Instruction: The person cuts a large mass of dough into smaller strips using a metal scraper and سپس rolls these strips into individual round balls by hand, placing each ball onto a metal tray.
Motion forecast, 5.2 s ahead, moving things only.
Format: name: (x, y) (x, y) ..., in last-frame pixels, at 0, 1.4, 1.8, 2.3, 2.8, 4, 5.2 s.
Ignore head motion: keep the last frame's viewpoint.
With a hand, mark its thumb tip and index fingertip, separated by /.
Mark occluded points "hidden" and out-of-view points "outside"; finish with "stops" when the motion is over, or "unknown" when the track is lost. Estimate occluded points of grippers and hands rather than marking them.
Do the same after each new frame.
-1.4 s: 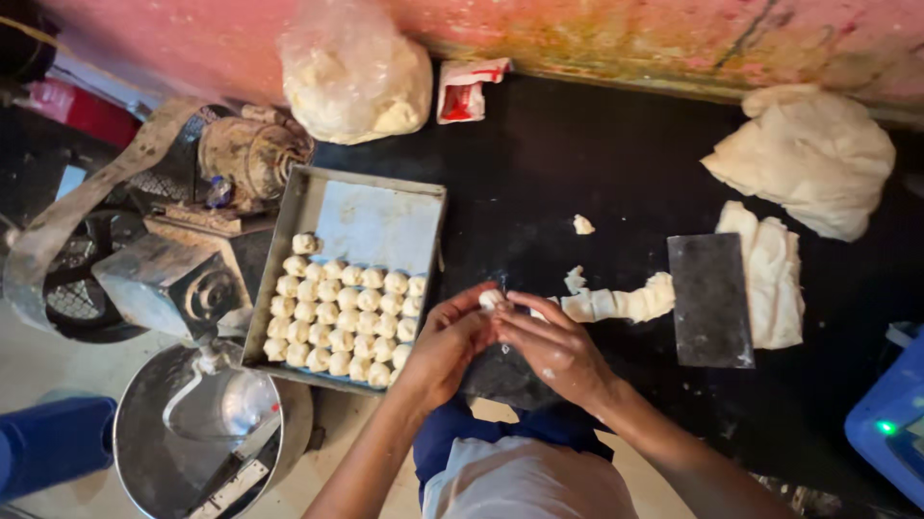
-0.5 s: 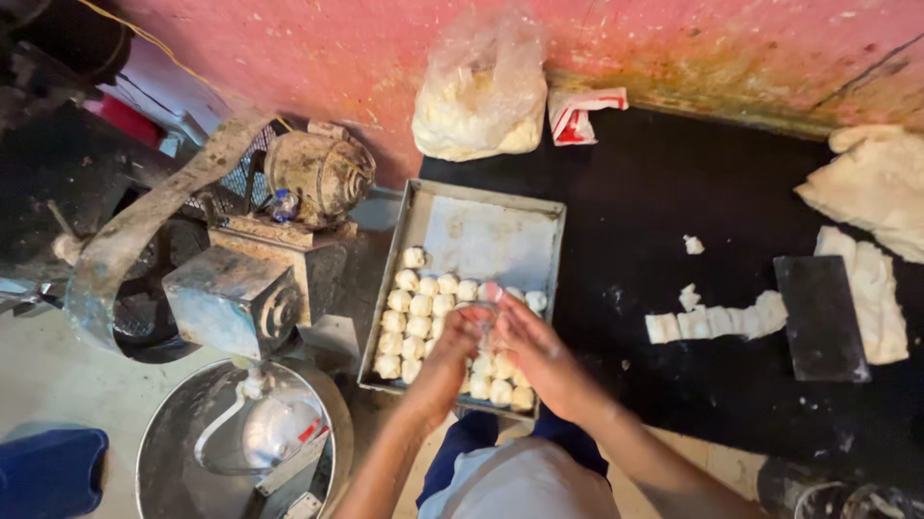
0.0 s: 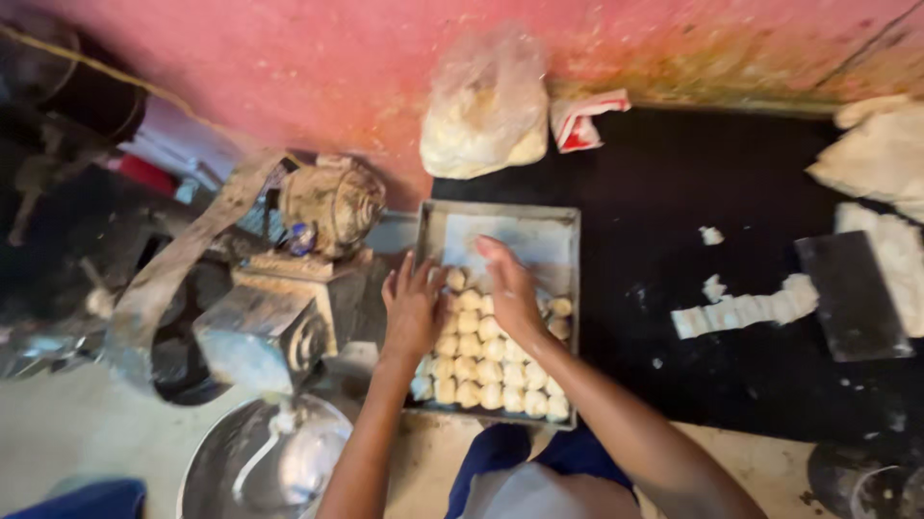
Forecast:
small dough ball: hidden (676, 311) (689, 316) (616, 293) (610, 311) hidden (485, 269)
left hand: (443, 293)/(442, 265) (706, 313)/(703, 290) (739, 328)/(750, 302) (654, 308)/(642, 290) (619, 325)/(619, 293) (519, 293)/(517, 278) (722, 313)/(721, 281)
right hand: (489, 255)/(476, 239) (724, 307)/(730, 298) (751, 314)/(721, 294) (745, 336)/(731, 313) (653, 346)/(650, 323) (697, 322)/(701, 308) (761, 305)/(758, 291)

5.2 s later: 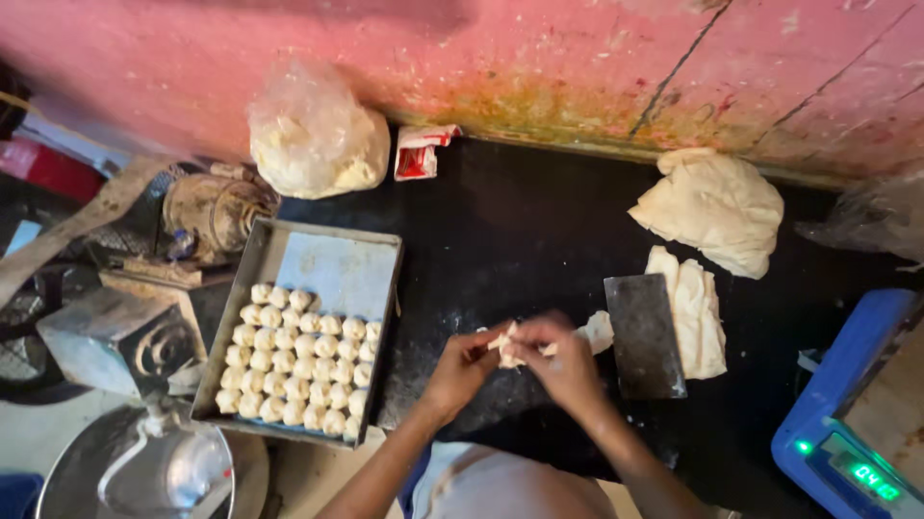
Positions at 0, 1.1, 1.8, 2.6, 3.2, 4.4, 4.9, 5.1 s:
small dough ball: (507, 345) (459, 331) (411, 354) (355, 317) (322, 296) stops
small dough ball: hidden hidden hidden hidden (455, 321) (478, 324) (455, 340) (423, 342)
left hand: (500, 356)/(507, 324) (460, 353)/(460, 331) (378, 365)/(397, 336) (297, 309)/(293, 284) (445, 327)/(450, 313) (474, 325)/(475, 314) (444, 344)/(441, 326) (414, 357)/(423, 332)
right hand: (511, 353)/(514, 338) (494, 376)/(496, 343) (389, 356)/(397, 324) (419, 347)/(418, 330) (478, 347)/(493, 308) (490, 364)/(494, 352) (457, 362)/(449, 344) (428, 368)/(411, 356)

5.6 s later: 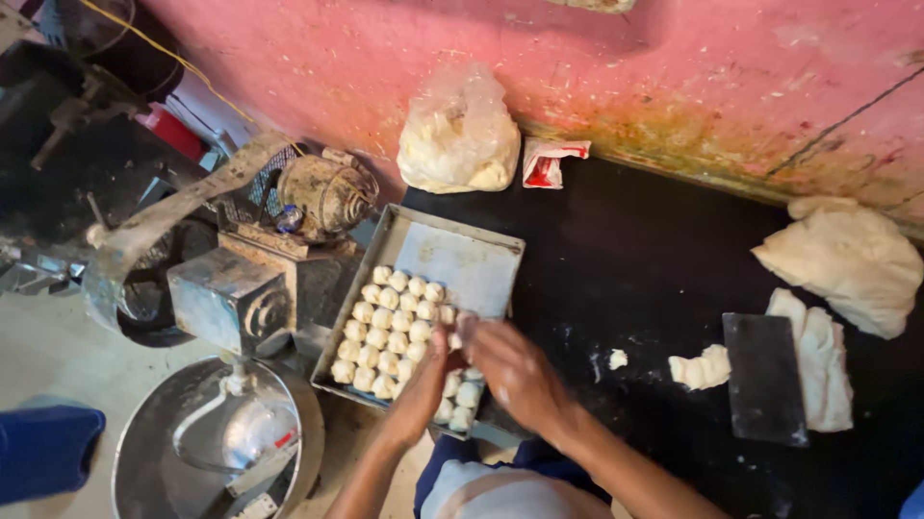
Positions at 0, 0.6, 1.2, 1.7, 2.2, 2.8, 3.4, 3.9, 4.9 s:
small dough ball: (456, 340) (465, 316) (472, 295) stops
small dough ball: hidden hidden (658, 353) (651, 348) (626, 330) hidden hidden (506, 300) (506, 300)
small dough ball: hidden hidden (715, 362) (715, 362) (715, 362) (715, 362) (715, 362) (651, 343) (599, 320)
left hand: (438, 329)/(456, 320) (449, 306)/(457, 293) (643, 354)/(660, 332) (637, 347)/(650, 334) (610, 336)/(613, 320) (478, 331)/(487, 302) (462, 303)/(467, 284) (685, 345)/(685, 309) (635, 340)/(635, 318)
right hand: (480, 351)/(471, 327) (616, 392)/(616, 366) (673, 353)/(668, 338) (671, 357)/(666, 337) (651, 368)/(646, 352) (525, 373)/(518, 352) (616, 368)/(616, 349) (711, 346)/(711, 317) (688, 384)/(686, 345)

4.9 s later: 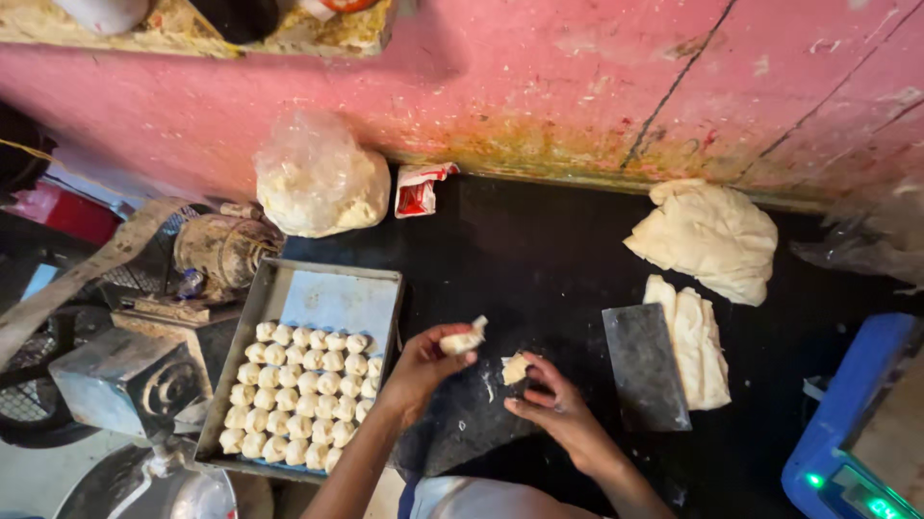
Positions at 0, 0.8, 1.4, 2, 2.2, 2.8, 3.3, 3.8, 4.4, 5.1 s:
small dough ball: (462, 340) (419, 398) (401, 363) (386, 332) stops
small dough ball: (514, 369) (484, 373) (484, 373) (465, 358) (493, 373) (515, 345) (505, 370) (438, 376) (424, 373) (254, 304)
left hand: (471, 361)/(472, 339) (409, 405)/(423, 379) (361, 345)/(363, 327) (457, 368)/(461, 335) (479, 375)/(494, 360) (505, 358)/(507, 334) (498, 387)/(502, 350) (438, 385)/(453, 359) (427, 383)/(439, 352) (219, 401)/(172, 374)
right hand: (512, 400)/(515, 359) (409, 400)/(406, 357) (409, 349)/(388, 329) (478, 363)/(487, 327) (499, 372)/(498, 362) (712, 434)/(712, 422) (512, 373)/(517, 329) (467, 377)/(468, 341) (440, 397)/(433, 382) (284, 319)/(268, 299)

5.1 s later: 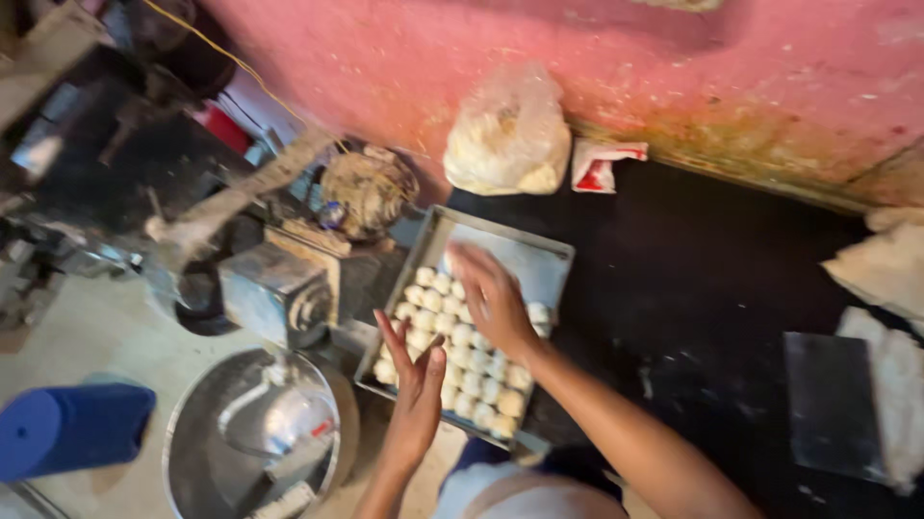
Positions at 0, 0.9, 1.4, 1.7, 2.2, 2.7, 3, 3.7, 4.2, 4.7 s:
metal dough scraper: (833, 405) (850, 383) outside outside outside outside outside outside (651, 373) (705, 372)
long dough strip: (871, 368) (871, 368) (836, 359) (823, 388) (781, 393) (730, 360) (736, 346) (714, 364) (711, 369) (727, 364)
left hand: (433, 357)/(376, 322) (703, 370)/(706, 352) (887, 314)/(868, 275) (816, 346)/(826, 337) (779, 413)/(771, 378) (656, 375)/(657, 340) (632, 358)/(653, 340) (626, 378)/(619, 362) (605, 383)/(605, 364) (599, 384)/(613, 367)
right hand: (472, 284)/(461, 261) (860, 395)/(913, 384) outside (884, 417)/(900, 358) (875, 408)/(864, 378) (761, 402)/(736, 350) (676, 396)/(656, 353) outside (644, 351)/(663, 334) (688, 348)/(718, 332)

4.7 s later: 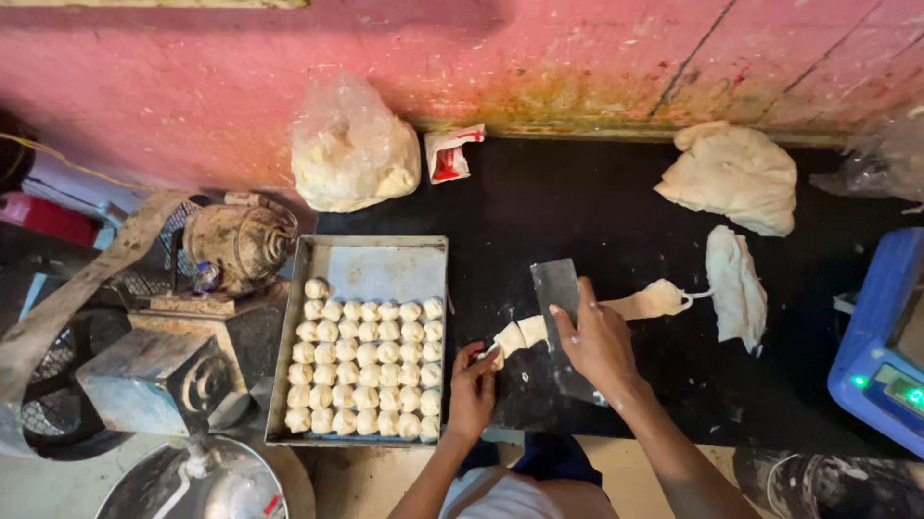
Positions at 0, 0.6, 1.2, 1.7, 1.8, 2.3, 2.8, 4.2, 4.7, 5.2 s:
metal dough scraper: (567, 329) (636, 330) (681, 316) (694, 229) stops
long dough strip: (592, 314) (604, 323) (631, 301) stops
small dough ball: (492, 355) (491, 349) (556, 312) (599, 314) (593, 307) (582, 326) (522, 326) (350, 283) stops
small dough ball: hidden hidden (564, 319) (564, 319) (564, 319) hidden hidden (507, 320) (586, 314) (536, 311)
left hand: (489, 369)/(496, 349) (501, 346)/(503, 329) (578, 309)/(566, 289) (628, 312)/(627, 284) (613, 315)/(610, 293) (587, 333)/(586, 321) (529, 332)/(516, 323) (487, 334)/(492, 305) (564, 325)/(572, 305) (540, 331)/(530, 309)
right hand: (547, 312)/(569, 291) (622, 299)/(643, 276) (675, 295)/(692, 272) (651, 303)/(645, 294) (649, 339)/(643, 316) (616, 330)/(608, 319) (560, 345)/(549, 337) (521, 319)/(513, 306) (586, 302)/(579, 278) (589, 327)/(571, 316)

